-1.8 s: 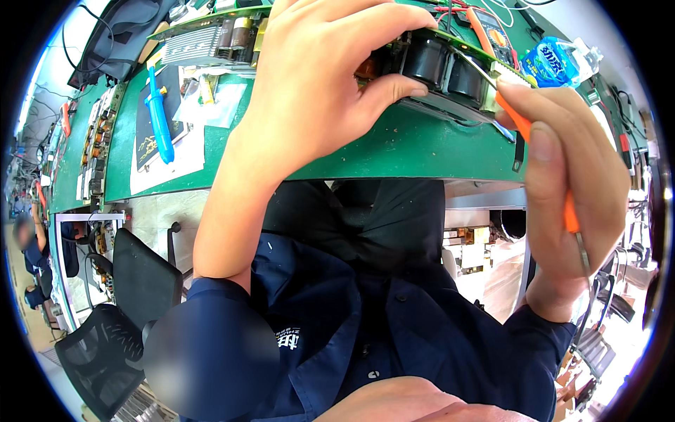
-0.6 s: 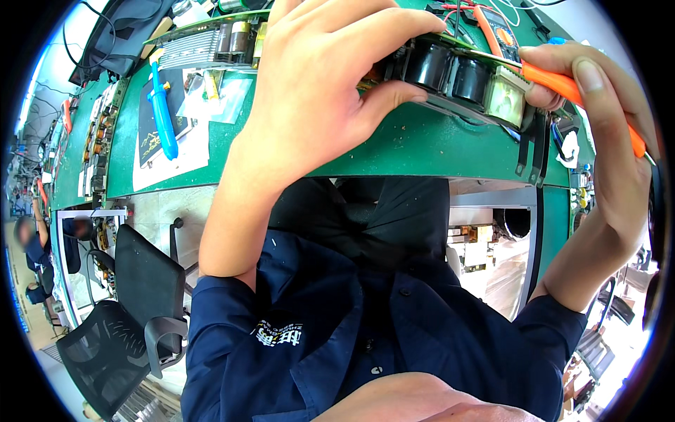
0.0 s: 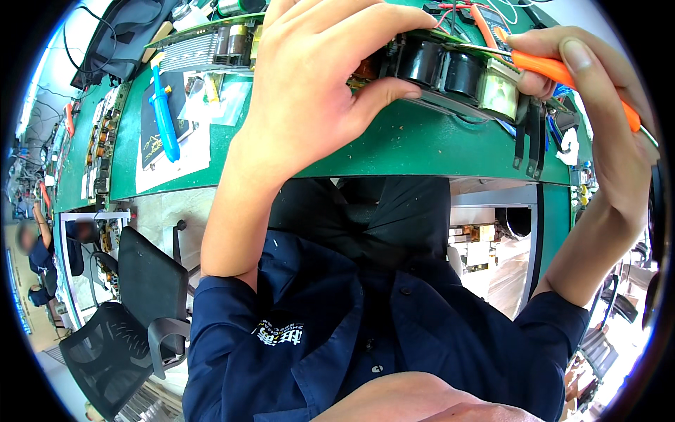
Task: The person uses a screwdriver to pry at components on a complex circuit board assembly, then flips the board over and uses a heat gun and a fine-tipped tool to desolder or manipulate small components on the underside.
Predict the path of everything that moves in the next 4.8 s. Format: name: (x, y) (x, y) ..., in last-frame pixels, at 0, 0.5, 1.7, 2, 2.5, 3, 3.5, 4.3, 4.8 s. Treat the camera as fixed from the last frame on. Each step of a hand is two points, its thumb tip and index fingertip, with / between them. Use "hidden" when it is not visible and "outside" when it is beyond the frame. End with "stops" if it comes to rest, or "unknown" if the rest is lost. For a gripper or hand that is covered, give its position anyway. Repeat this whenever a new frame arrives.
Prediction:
orange-handled screwdriver: (564, 75) (543, 138) (525, 156) (546, 133) (563, 98) (485, 188) (480, 193) (558, 116) (563, 86)
large green circuit board assembly: (356, 51) (351, 56) (345, 59) (344, 63) (340, 66) (337, 64) (338, 67) (336, 76) (336, 71)
left hand: (405, 81)/(420, 18) (412, 89)/(420, 46) (403, 85)/(415, 54) (408, 96)/(414, 66) (406, 97)/(407, 67) (405, 94)/(411, 64) (406, 94)/(410, 60) (402, 100)/(396, 70) (408, 95)/(402, 63)
right hand: (571, 45)/(534, 43) (554, 113)/(514, 84) (529, 128)/(498, 95) (562, 101)/(517, 79) (563, 59)/(518, 57) (495, 154)/(480, 118) (473, 157)/(474, 127) (560, 75)/(507, 65) (553, 51)/(508, 49)

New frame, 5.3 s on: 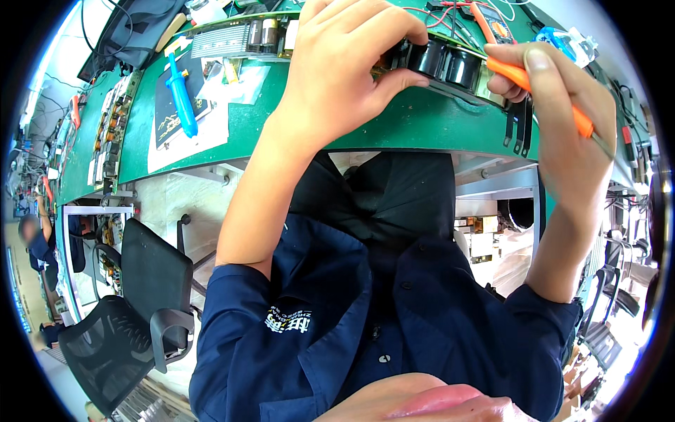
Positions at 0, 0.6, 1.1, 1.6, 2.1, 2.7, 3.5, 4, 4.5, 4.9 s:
orange-handled screwdriver: (538, 90) (516, 116) (544, 82) (538, 59) (527, 60) (537, 17) (522, 72) (525, 13) (542, 21) (525, 28)
large green circuit board assembly: (364, 47) (362, 43) (359, 47) (358, 42) (353, 42) (354, 28) (346, 35) (349, 31) stops
left hand: (414, 71)/(411, 38) (418, 66)/(417, 32) (427, 79)/(417, 39) (427, 67)/(417, 31) (414, 21)/(395, 21) (411, 1)/(380, 4) (413, 6)/(391, 8) outside/(386, 1) (424, 4)/(397, 3) (417, 4)/(393, 5)
right hand: (531, 48)/(497, 47) (515, 86)/(484, 65) (535, 44)/(498, 44) (519, 26)/(490, 31) (503, 23)/(482, 24) unknown

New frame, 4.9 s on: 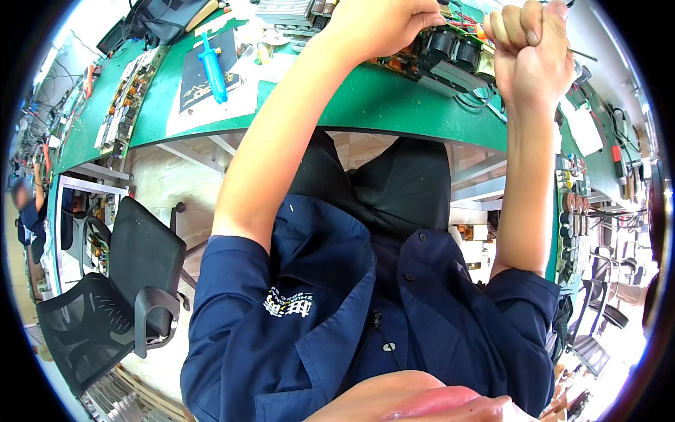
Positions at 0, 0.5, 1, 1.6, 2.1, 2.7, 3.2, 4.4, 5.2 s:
orange-handled screwdriver: (512, 37) (508, 47) (510, 61) (530, 94) (585, 209) (510, 123) (514, 102) (507, 99) (501, 98)
large green circuit board assembly: (385, 32) (385, 32) (384, 33) (398, 52) (382, 74) (369, 97) (376, 77) (362, 89) (362, 89)
left hand: (437, 18)/(418, 17) (437, 17)/(419, 15) (437, 18)/(418, 16) (444, 5)/(422, 3) (417, 58)/(411, 52) (404, 147)/(397, 125) (425, 137)/(416, 125) (277, 230)/(275, 215) (305, 23)/(309, 7)
right hand: (564, 7)/(536, 42) (561, 20)/(530, 54) (567, 45)/(528, 74) (598, 159)/(548, 135) (606, 288)/(600, 213) (499, 129)/(504, 115) (514, 112)/(509, 103) (527, 116)/(518, 107) (511, 114)/(510, 110)

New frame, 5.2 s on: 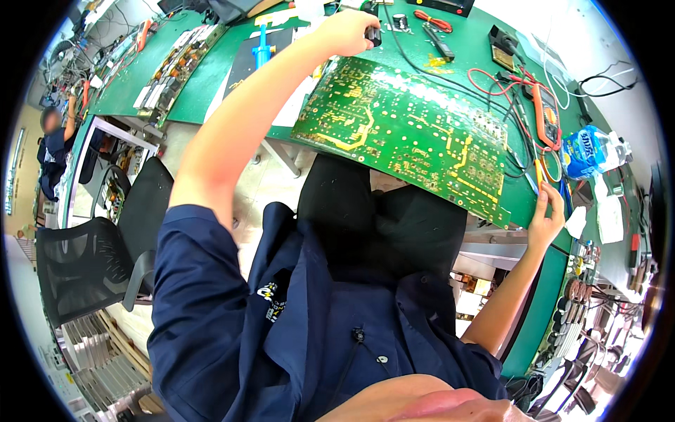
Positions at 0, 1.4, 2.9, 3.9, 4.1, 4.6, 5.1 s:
large green circuit board assembly: (406, 124) (412, 137) (420, 132) (422, 131) (422, 130) (429, 130) (430, 129)
left hand: (368, 44)/(376, 28) (442, 194)/(464, 176) (430, 187)/(438, 178) (454, 191)/(467, 190) (470, 197)/(478, 192) (472, 199)/(481, 195) (478, 189)/(491, 188)
right hand: (543, 191)/(544, 186) (543, 181)/(545, 177) (532, 184)/(539, 184) (513, 145)/(520, 148) (517, 145)/(523, 145) (536, 149)/(541, 143) (524, 198)/(519, 181)

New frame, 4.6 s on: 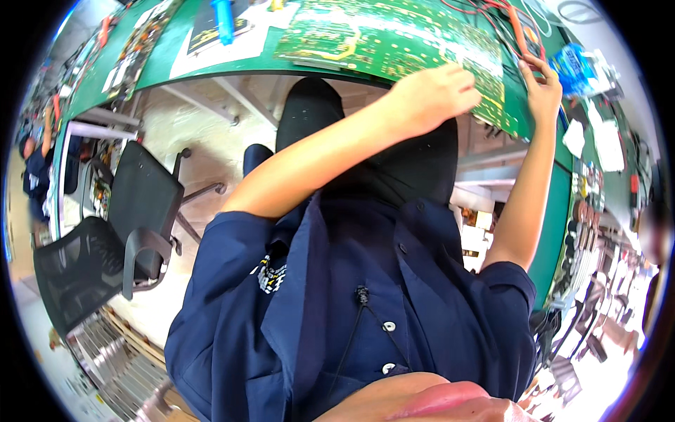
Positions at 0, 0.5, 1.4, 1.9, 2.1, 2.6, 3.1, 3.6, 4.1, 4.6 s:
large green circuit board assembly: (401, 44) (401, 44) (406, 43) (408, 39) (414, 44) (415, 31) (416, 33) stops
left hand: (458, 102)/(467, 97) (463, 90)/(477, 86) (461, 99)/(475, 78) (297, 40)/(295, 28) (310, 47)/(303, 29) (311, 55)/(308, 35) (310, 61)/(297, 42) (311, 61)/(302, 44) (307, 62)/(302, 48) (306, 61)/(302, 41)
right hand: (520, 61)/(525, 57) (515, 100)/(507, 88) (547, 97)/(531, 79) (530, 101)/(523, 91) (541, 111)/(525, 97) unknown

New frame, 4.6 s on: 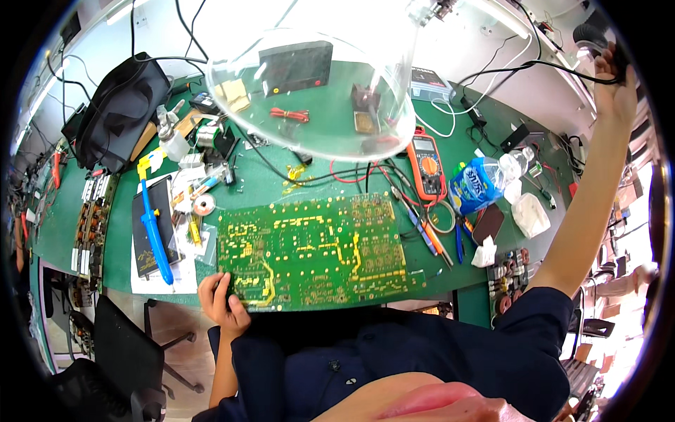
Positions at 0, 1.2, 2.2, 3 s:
black heat gun: hidden (585, 266) (185, 301) (202, 280)
left hand: (234, 296)/(226, 274) (260, 394)/(235, 413) (209, 333)/(178, 316) (241, 330)/(224, 263)

